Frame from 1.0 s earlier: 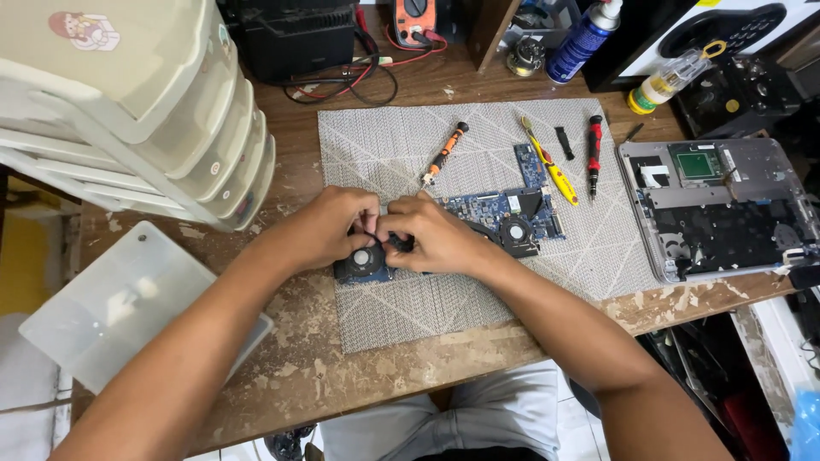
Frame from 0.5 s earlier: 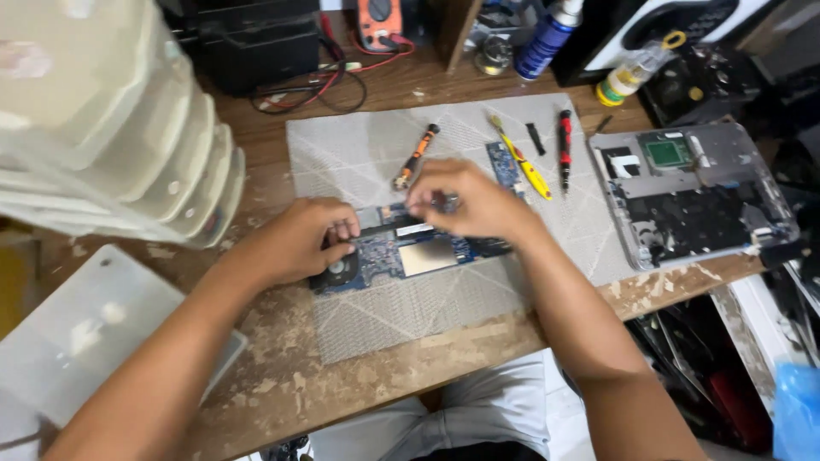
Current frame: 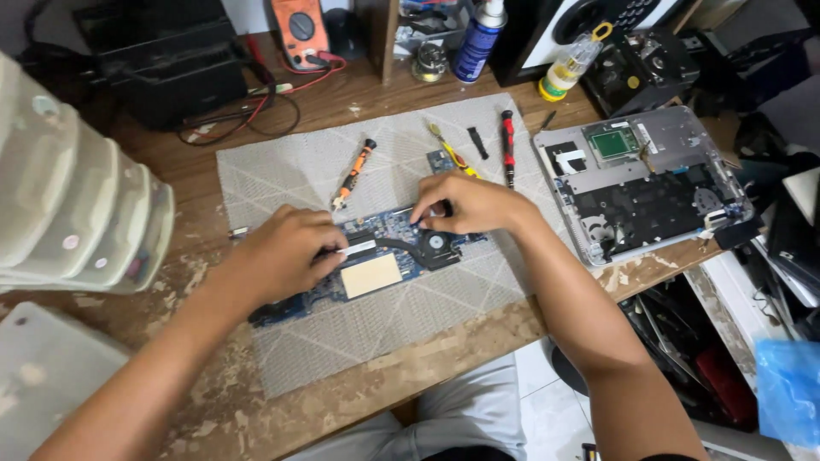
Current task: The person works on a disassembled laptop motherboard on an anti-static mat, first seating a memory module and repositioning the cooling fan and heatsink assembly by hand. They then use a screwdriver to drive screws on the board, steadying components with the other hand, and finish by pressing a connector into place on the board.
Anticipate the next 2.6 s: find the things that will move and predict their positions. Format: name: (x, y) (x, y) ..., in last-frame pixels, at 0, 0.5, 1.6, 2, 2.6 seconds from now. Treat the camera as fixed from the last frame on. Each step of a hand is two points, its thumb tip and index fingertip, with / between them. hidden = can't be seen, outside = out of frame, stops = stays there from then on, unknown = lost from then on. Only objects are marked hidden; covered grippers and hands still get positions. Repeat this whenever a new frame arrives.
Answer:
left hand: (339, 261)/(332, 256) (411, 237)/(412, 232) (413, 240)/(418, 233) (412, 240)/(412, 243) (414, 238)/(410, 245)
right hand: (422, 227)/(411, 223) (431, 228)/(416, 232) (438, 224)/(424, 223) (438, 225)/(424, 223) (444, 233)/(421, 236)

